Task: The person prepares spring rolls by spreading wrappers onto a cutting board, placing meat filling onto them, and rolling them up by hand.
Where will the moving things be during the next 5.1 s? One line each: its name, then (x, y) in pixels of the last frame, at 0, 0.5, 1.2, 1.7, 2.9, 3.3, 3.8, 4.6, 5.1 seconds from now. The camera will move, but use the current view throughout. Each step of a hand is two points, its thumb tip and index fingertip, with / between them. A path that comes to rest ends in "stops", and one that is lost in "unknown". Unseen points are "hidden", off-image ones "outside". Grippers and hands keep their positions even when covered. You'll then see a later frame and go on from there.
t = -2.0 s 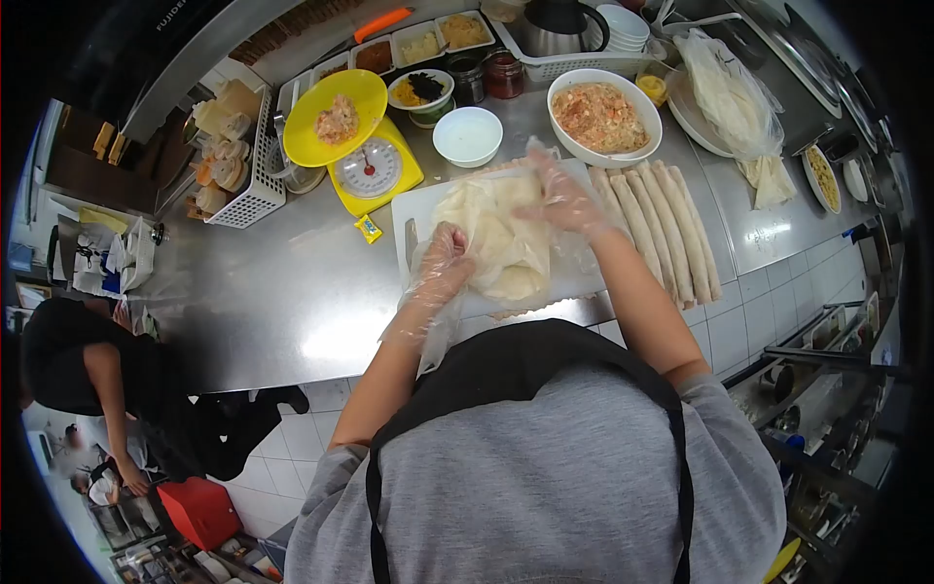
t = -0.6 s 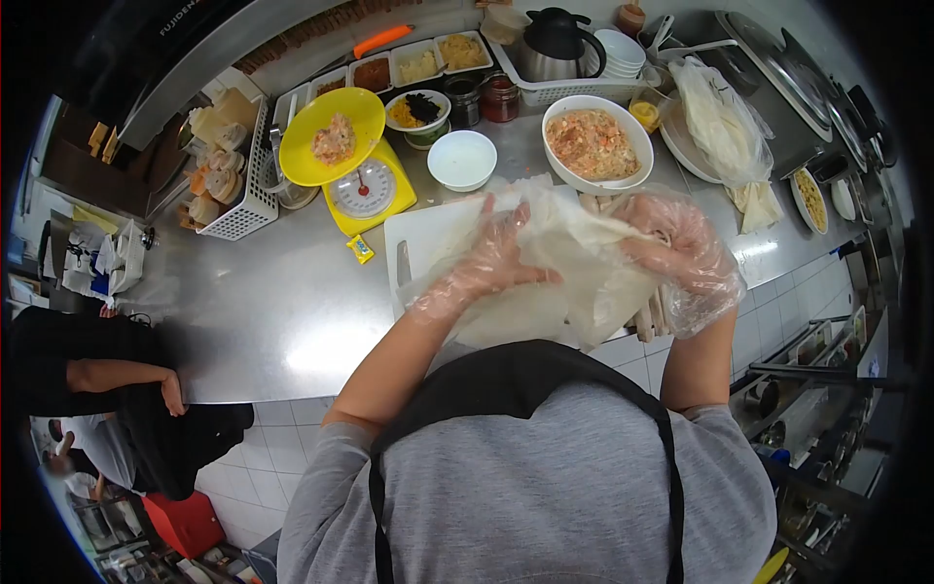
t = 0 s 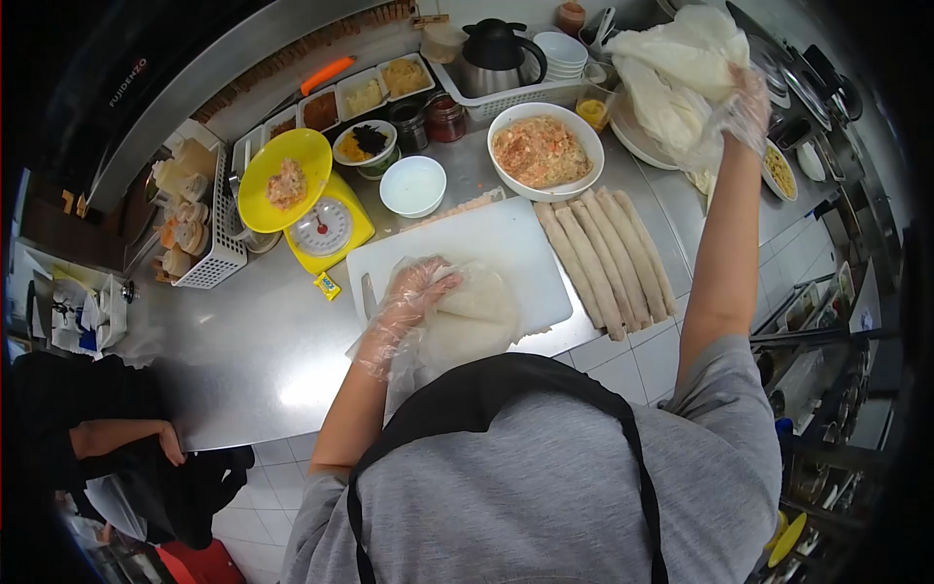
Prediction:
thin round spring roll wrapper: (467, 314) (453, 281) (455, 295) (456, 304) (438, 281) (435, 261) (458, 291) (466, 287) (444, 293)
bunch of spring roll wrappers: (686, 51) (664, 101) stops
left hand: (459, 279)/(447, 270) (436, 252)/(435, 235) (404, 312)/(388, 285) (430, 273)/(421, 246) (375, 265)/(366, 263) (416, 341)/(414, 335) (397, 273)/(381, 253) (428, 328)/(431, 294) (400, 314)/(387, 302)
right hand: (727, 63)/(728, 60) (496, 266)/(477, 189) (476, 236)/(474, 222) (469, 254)/(463, 238) (471, 222)/(470, 207) (528, 264)/(521, 257) (530, 345)/(531, 327) (537, 267)/(526, 254) (383, 191)/(383, 164)

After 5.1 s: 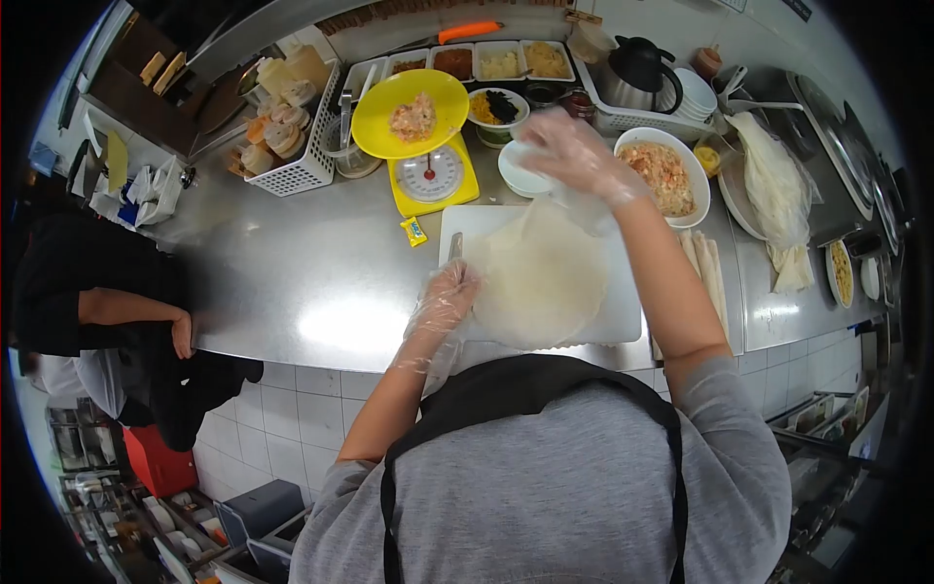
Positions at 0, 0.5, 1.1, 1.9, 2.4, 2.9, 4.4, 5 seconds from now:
thin round spring roll wrapper: (537, 277) (537, 280) (537, 280) (537, 280) (537, 280) (537, 280) (545, 276) (574, 295)
portion of meat filling: (413, 118) (407, 125) (542, 273) (542, 273) (542, 273) (542, 273) (614, 257) (691, 252)
portion of meat filling: hidden hidden hidden (635, 150) (417, 113) (414, 126) stops
left hand: (483, 283)/(471, 268) (495, 280)/(468, 247) stops
right hand: (522, 160)/(527, 135) (410, 144)/(406, 131) (615, 174)/(642, 155) (611, 163)/(626, 143) (398, 119)/(397, 104) (384, 94)/(364, 52) (627, 246)/(621, 236) (709, 249)/(697, 232)

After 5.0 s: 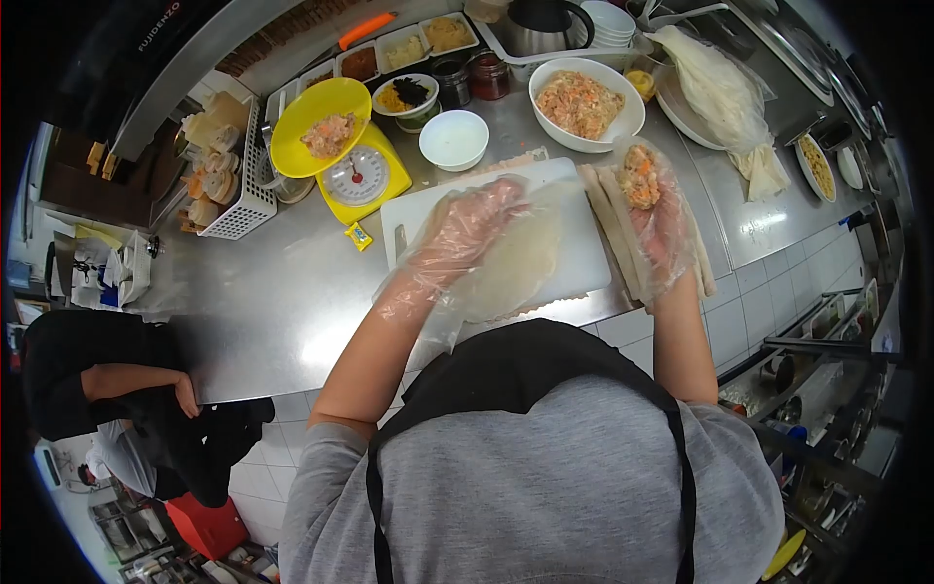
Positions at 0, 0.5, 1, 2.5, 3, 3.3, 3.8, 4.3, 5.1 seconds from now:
portion of meat filling: (639, 178) (643, 200) (521, 218) (495, 255) stops
left hand: (513, 207)/(505, 194) (495, 190)/(485, 171) (444, 227)/(432, 218) (384, 256)/(377, 256) (385, 263)/(379, 261) (282, 149)/(263, 137) (315, 117)/(317, 116) (320, 122)/(302, 104) (453, 249)/(446, 227)
right hand: (656, 170)/(641, 156) (660, 193)/(658, 177) (525, 205)/(525, 196) (320, 100)/(325, 93) (315, 114)/(318, 102) (313, 125)/(316, 114) (353, 123)/(354, 107) (573, 111)/(592, 94) (534, 212)/(539, 201)

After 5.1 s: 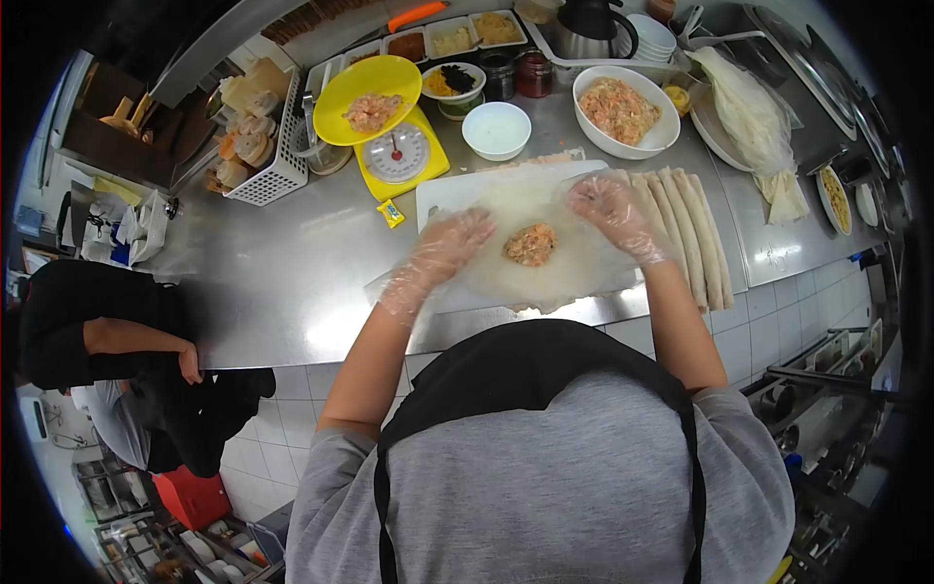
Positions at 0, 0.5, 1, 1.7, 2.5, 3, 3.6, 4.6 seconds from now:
portion of meat filling: (530, 245) (529, 252) (533, 243) (544, 246) (548, 245) (536, 245) (540, 245) (550, 244)
left hand: (489, 234)/(482, 212) (525, 262)/(530, 244) (533, 266)/(533, 222) (527, 264)/(533, 250) (543, 265)/(546, 223) (494, 268)/(501, 223) (505, 258)/(506, 243) (568, 264)/(583, 221)
right hand: (573, 205)/(577, 196) (544, 262)/(537, 252) (545, 264)/(533, 230) (565, 263)/(560, 249) (572, 256)/(564, 231) (588, 266)/(580, 232) (579, 252)/(578, 243) (594, 258)/(592, 226)

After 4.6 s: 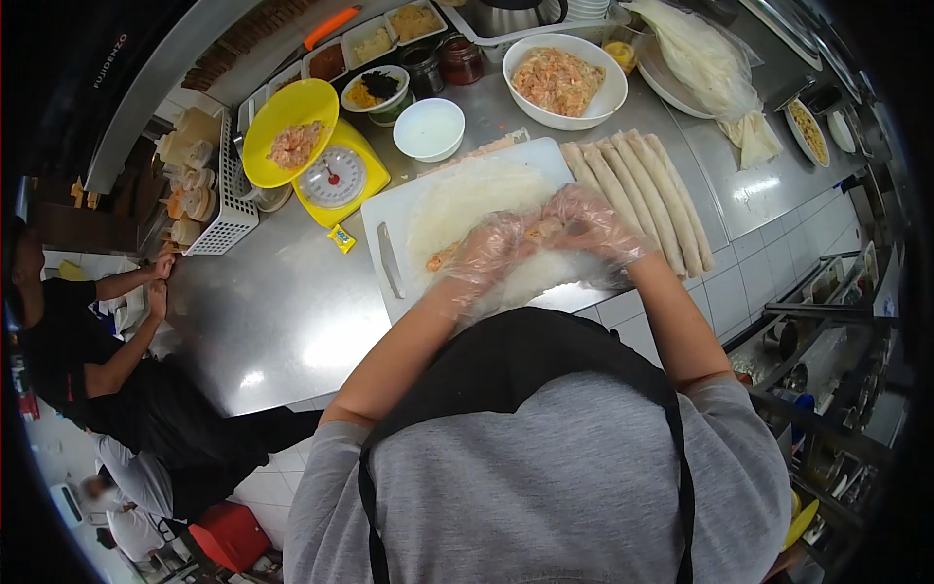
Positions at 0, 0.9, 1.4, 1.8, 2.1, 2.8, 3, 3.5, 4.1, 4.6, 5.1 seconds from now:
portion of meat filling: (504, 241) (485, 248) (459, 262) (456, 260) (460, 257) (514, 253) (514, 253) (514, 253) (514, 253) (499, 250) (492, 250)
left hand: (528, 257)/(536, 208) (450, 275)/(440, 221) (431, 270)/(411, 226) (434, 278)/(402, 224) (437, 279)/(420, 225) (507, 195)/(506, 187) (522, 202)/(520, 200) (231, 89)/(244, 18) (490, 209)/(485, 179) (523, 237)/(515, 202) (548, 245)/(537, 189)
right hand: (553, 246)/(545, 212) (542, 250)/(537, 222) (458, 267)/(446, 259) (462, 266)/(450, 240) (471, 277)/(457, 248) (423, 135)/(485, 43) (442, 85)/(522, 4) (378, 188)/(371, 167) (518, 234)/(513, 226) (568, 214)/(567, 203) (559, 239)/(547, 219)

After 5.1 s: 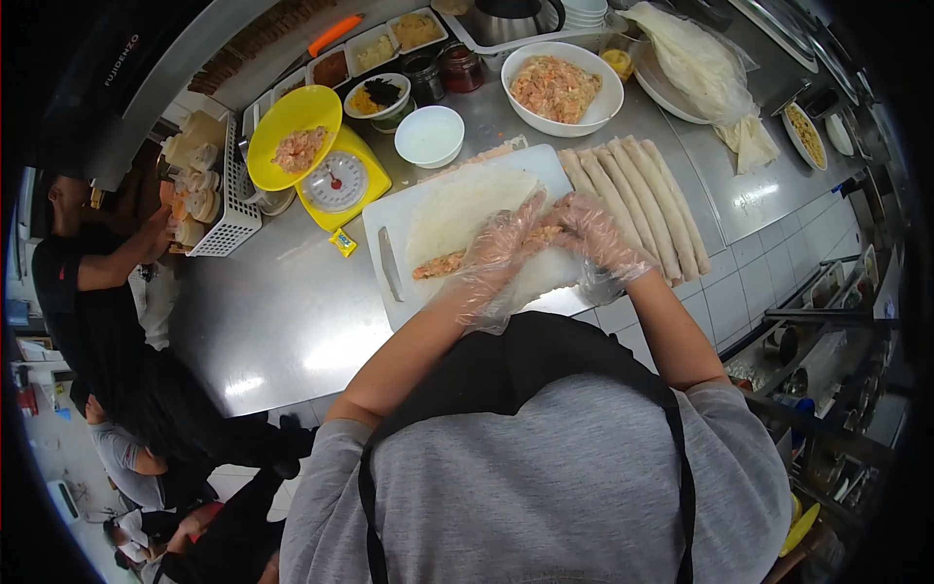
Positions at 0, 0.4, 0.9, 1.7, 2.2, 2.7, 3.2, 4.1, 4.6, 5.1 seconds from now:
portion of meat filling: (489, 253) (494, 249) (485, 253) (466, 258) (470, 258) (475, 255) (486, 251) (483, 254) (456, 267) (481, 256)
left hand: (545, 249)/(534, 194) (490, 273)/(479, 216) (456, 280)/(444, 224) (434, 278)/(427, 246) (446, 282)/(422, 231) (448, 278)/(426, 219) (490, 261)/(473, 202) (441, 287)/(417, 232) (432, 267)/(418, 238) (450, 317)/(446, 296)
right hand: (556, 243)/(544, 223) (529, 254)/(518, 228) (525, 260)/(512, 233) (485, 262)/(486, 250) (485, 268)/(475, 245) (526, 259)/(513, 232) (512, 260)/(499, 234) (537, 255)/(523, 227) (479, 255)/(478, 243) (569, 218)/(574, 200)

